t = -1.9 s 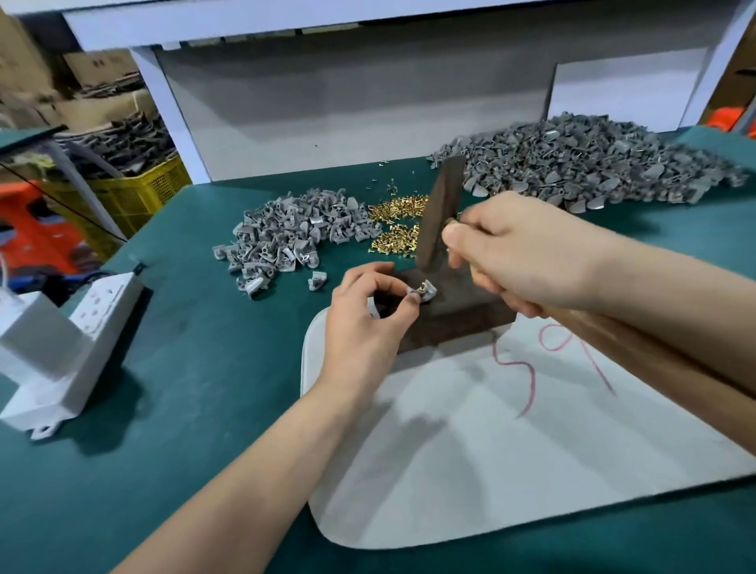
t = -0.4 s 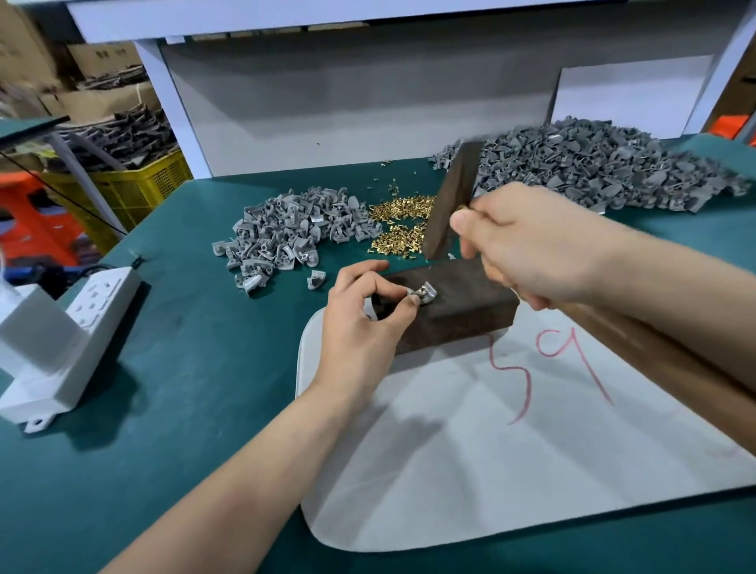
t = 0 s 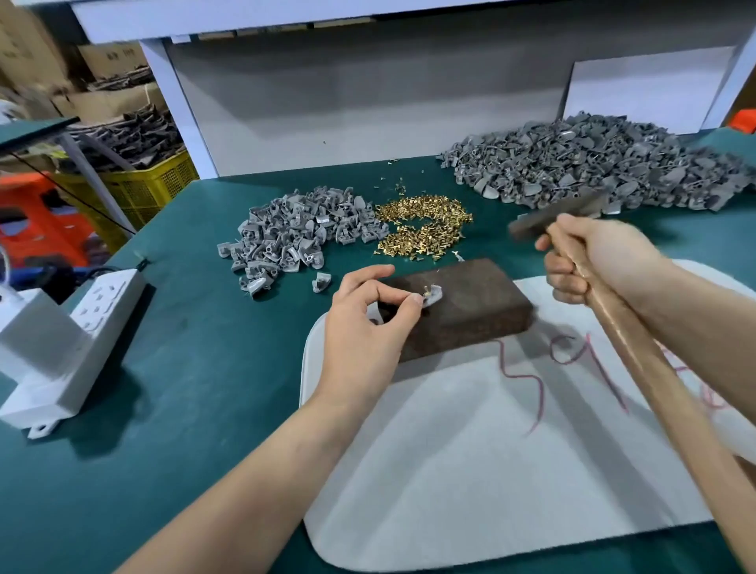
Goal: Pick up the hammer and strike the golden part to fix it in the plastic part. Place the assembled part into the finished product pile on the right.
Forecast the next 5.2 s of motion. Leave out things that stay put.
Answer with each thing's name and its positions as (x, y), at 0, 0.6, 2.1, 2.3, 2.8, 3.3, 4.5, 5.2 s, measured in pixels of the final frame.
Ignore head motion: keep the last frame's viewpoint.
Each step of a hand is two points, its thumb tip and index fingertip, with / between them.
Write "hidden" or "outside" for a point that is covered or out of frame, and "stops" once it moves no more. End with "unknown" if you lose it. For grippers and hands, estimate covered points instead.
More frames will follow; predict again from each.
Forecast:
wooden-handled hammer: (626, 331) (632, 371) (593, 357) (638, 316) (606, 346) (601, 345) (600, 342) (603, 336)
gray plastic part with golden pin: (431, 295) (426, 294) (429, 299) (429, 297) (416, 231) hidden hidden hidden
left hand: (417, 296)/(420, 307) (411, 294)/(419, 306) (415, 302)/(417, 302) (416, 299)/(417, 302) (410, 226)/(410, 235) (448, 230)/(449, 219) (433, 215)/(447, 212) (310, 254)/(318, 246)
right hand: (552, 216)/(541, 245) (559, 268)/(565, 298) (444, 260)/(487, 283) (540, 200)/(530, 230) (566, 262)/(572, 287) (563, 263)/(575, 287) (564, 262)/(574, 284) (561, 264)/(573, 292)

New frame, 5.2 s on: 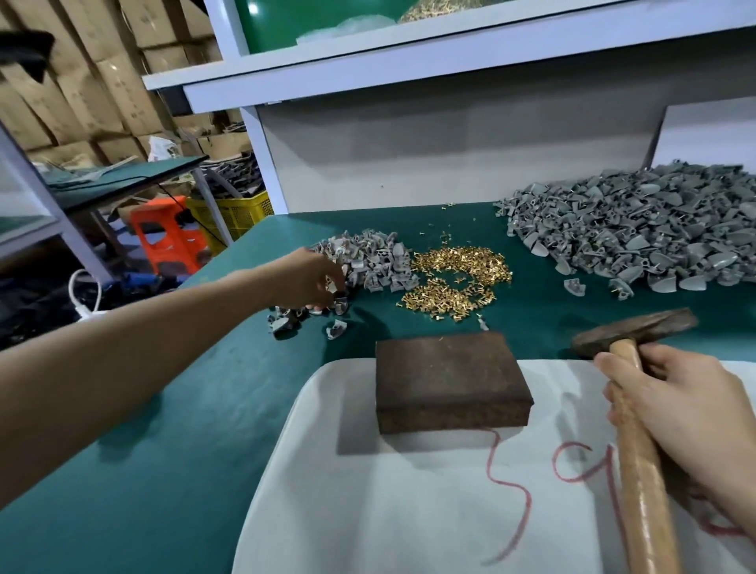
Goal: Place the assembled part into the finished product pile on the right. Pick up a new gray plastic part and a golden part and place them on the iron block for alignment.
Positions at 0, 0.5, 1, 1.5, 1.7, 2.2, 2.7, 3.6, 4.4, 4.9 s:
wooden-handled hammer: (638, 456) (636, 458) (636, 465) (651, 489) stops
gray plastic part: hidden hidden (425, 321) (419, 363) (419, 363) (419, 363) (417, 364) (404, 371) (393, 371) (386, 366)
small golden pin: (328, 284) (349, 274) (373, 282) (416, 295) (445, 305) hidden hidden hidden (411, 368) (408, 366)
left hand: (333, 300)/(344, 292) (351, 286)/(355, 292) (396, 323)/(418, 327) (418, 317)/(420, 299) (442, 308)/(435, 269) (421, 389)/(436, 373) (409, 378)/(421, 362) (426, 380)/(413, 370) (408, 371)/(404, 359) (414, 378)/(400, 356)
right hand: (595, 351)/(610, 388) (596, 352)/(611, 385) (596, 352)/(607, 384) (581, 338)/(615, 360) (441, 309)/(427, 293) (417, 320)/(403, 322) (425, 356)/(421, 352) (416, 368)/(416, 372) (406, 366)/(413, 373) (403, 366)/(409, 369)

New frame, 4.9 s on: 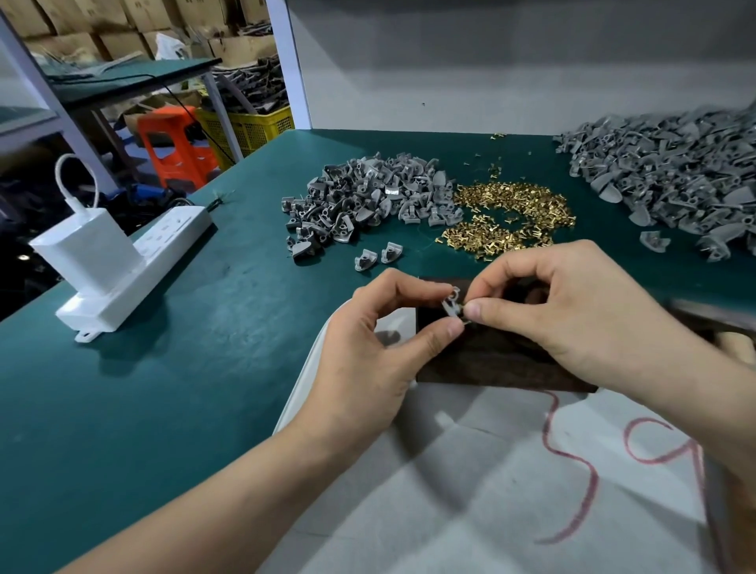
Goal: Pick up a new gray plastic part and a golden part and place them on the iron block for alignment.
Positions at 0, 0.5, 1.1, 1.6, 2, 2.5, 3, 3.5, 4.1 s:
left hand: (474, 324)/(462, 295) (471, 323)/(468, 291) (470, 323)/(465, 293) (470, 324)/(469, 289) (469, 324)/(469, 291) (475, 329)/(469, 303) (472, 320)/(463, 291) (465, 311)/(468, 281) (461, 309)/(459, 287)
right hand: (456, 309)/(465, 313) (462, 310)/(462, 318) (468, 313)/(467, 318) (468, 311)/(470, 317) (470, 310)/(469, 318) (469, 314)/(475, 319) (467, 310)/(465, 316) (471, 310)/(460, 314) (465, 304)/(466, 311)

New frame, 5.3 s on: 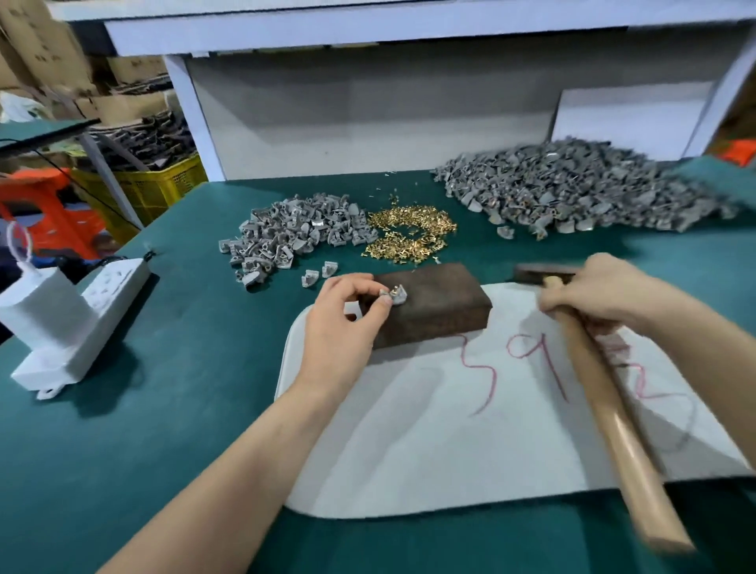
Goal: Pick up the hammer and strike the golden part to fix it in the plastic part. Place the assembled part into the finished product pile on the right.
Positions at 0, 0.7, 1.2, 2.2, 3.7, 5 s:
wooden-handled hammer: (594, 379) (534, 356) (540, 346) (551, 325) (506, 375) (500, 374)
gray plastic part: (397, 295) (396, 296) (396, 296) (388, 283) (402, 299) (374, 297)
left hand: (387, 295)/(390, 294) (381, 297)/(383, 294) (383, 297)/(384, 296) (398, 293)/(389, 252) (401, 295)/(406, 297) (371, 285)/(373, 283)
right hand: (543, 305)/(573, 312) (410, 259)/(451, 282) (411, 239)/(457, 288) (437, 225)/(472, 267) (422, 251)/(443, 253) (381, 298)/(382, 300)

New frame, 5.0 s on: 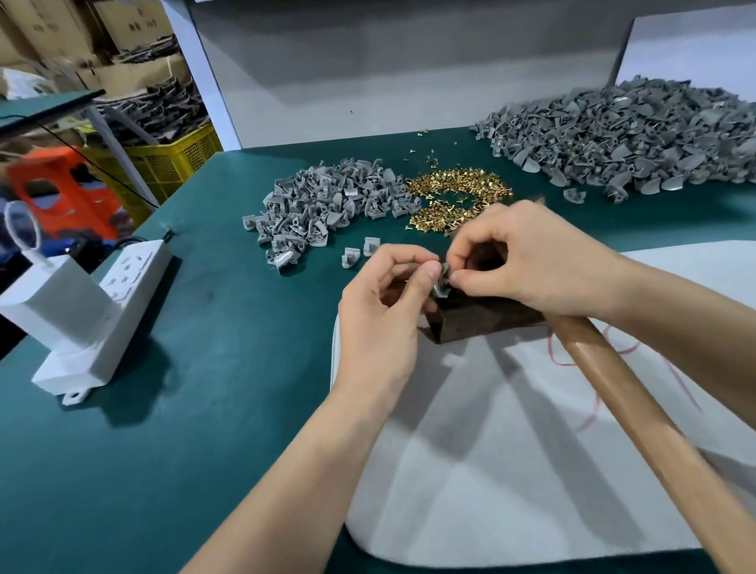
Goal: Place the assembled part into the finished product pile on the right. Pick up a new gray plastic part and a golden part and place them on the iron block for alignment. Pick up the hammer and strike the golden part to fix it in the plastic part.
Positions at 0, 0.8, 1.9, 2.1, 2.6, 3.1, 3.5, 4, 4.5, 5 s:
wooden-handled hammer: (602, 373) (602, 373) (602, 373) (602, 373) (602, 373) (602, 373) (602, 373) (602, 373) (601, 305) (720, 287)
left hand: (435, 267)/(442, 264) (445, 278)/(440, 264) (446, 279)/(444, 268) (447, 279)/(442, 268) (446, 279)/(442, 268) (447, 280)/(445, 268) (449, 282)/(448, 266) (448, 279)/(440, 274) (442, 287)/(438, 265) (430, 283)/(435, 273)
right hand: (447, 281)/(450, 285) (456, 281)/(453, 284) (455, 282)/(452, 286) (454, 280)/(451, 287) (453, 283)/(451, 289) (451, 284)/(456, 290) (453, 281)/(457, 288) (485, 203)/(485, 220) (489, 240)/(507, 209) (550, 162)/(582, 195)

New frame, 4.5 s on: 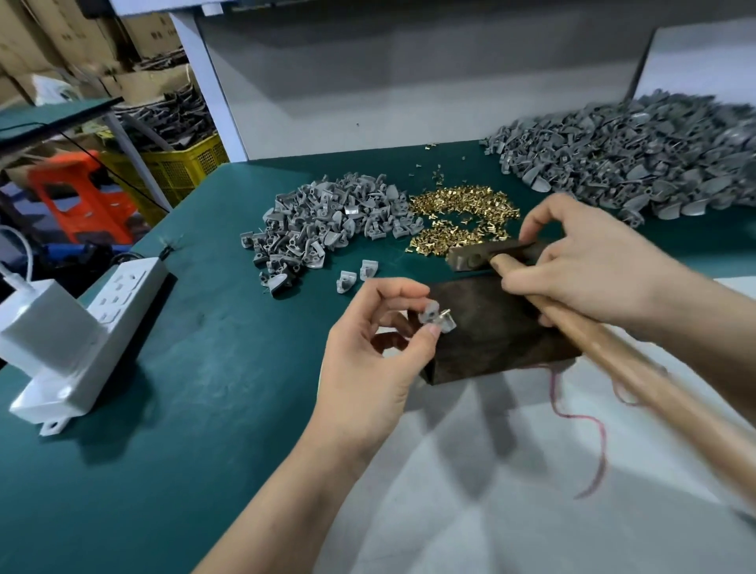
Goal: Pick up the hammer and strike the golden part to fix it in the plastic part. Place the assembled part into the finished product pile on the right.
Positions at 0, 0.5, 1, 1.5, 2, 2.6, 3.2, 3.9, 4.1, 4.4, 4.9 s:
wooden-handled hammer: (614, 355) outside outside outside outside outside (733, 541) (754, 374) (719, 368) (718, 351) (712, 359)
gray plastic part: (438, 317) (440, 317) (450, 321) (451, 319) (452, 318) (450, 316) (445, 318) (407, 286) (494, 162) hidden hidden
small golden pin: (444, 314) (443, 310) (452, 315) (451, 313) (450, 314) (448, 312) (444, 315) (406, 280) hidden hidden hidden
left hand: (438, 325)/(433, 303) (426, 318)/(431, 310) (434, 318)/(438, 317) (434, 317)/(440, 322) (434, 318)/(440, 321) (433, 315)/(438, 318) (432, 317)/(434, 318) (399, 287)/(407, 299) (478, 163)/(500, 168) (543, 130)/(525, 111) (380, 218)/(380, 224)
right hand: (492, 274)/(512, 241) (558, 202)/(594, 242) (519, 262)/(578, 327) (489, 241)/(543, 301) (498, 186)/(530, 262) (492, 211)/(520, 277) (482, 260)/(521, 317) (655, 263)/(627, 266) (646, 272)/(625, 258) (648, 276)/(649, 265) (646, 276)/(634, 257)

